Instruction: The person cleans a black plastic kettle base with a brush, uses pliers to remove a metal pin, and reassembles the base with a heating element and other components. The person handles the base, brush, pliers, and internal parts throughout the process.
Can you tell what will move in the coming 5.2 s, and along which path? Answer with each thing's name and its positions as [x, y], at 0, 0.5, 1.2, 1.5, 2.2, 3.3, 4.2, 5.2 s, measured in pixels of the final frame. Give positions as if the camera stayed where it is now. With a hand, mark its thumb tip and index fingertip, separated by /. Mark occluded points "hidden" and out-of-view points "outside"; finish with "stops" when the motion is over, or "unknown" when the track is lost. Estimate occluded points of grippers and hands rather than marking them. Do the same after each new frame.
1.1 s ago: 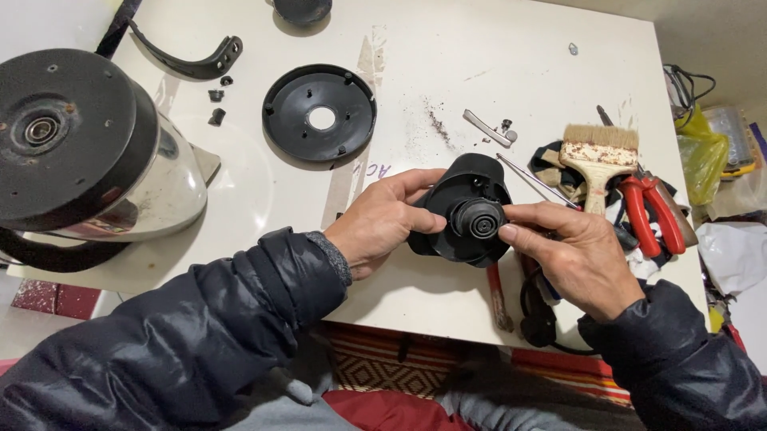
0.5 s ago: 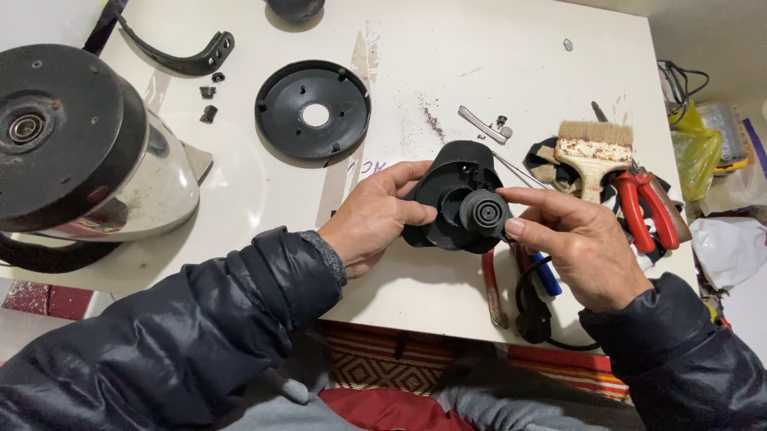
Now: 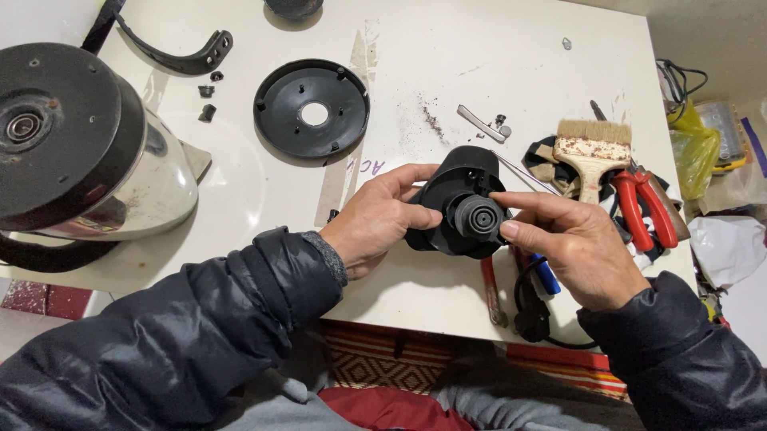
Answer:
black lobed plastic base housing: [457, 205] [460, 211] [462, 209] [464, 209] [465, 215] [462, 218] [427, 245] [427, 245]
round black plastic cover with center hole: [312, 110] [312, 110] [312, 110] [312, 110] [312, 110] [312, 110] [312, 110] [352, 114]
left hand: [435, 220]/[450, 172] [443, 227]/[456, 179] [449, 214]/[459, 186] [448, 209]/[457, 186] [450, 208]/[456, 188] [447, 205]/[449, 195] [354, 127]/[340, 108] [309, 136]/[296, 115]
right hand: [504, 230]/[492, 201] [495, 232]/[488, 202] [493, 229]/[513, 226] [493, 226]/[510, 233] [495, 229]/[500, 241] [498, 230]/[498, 237] [508, 214]/[509, 222] [513, 214]/[506, 205]

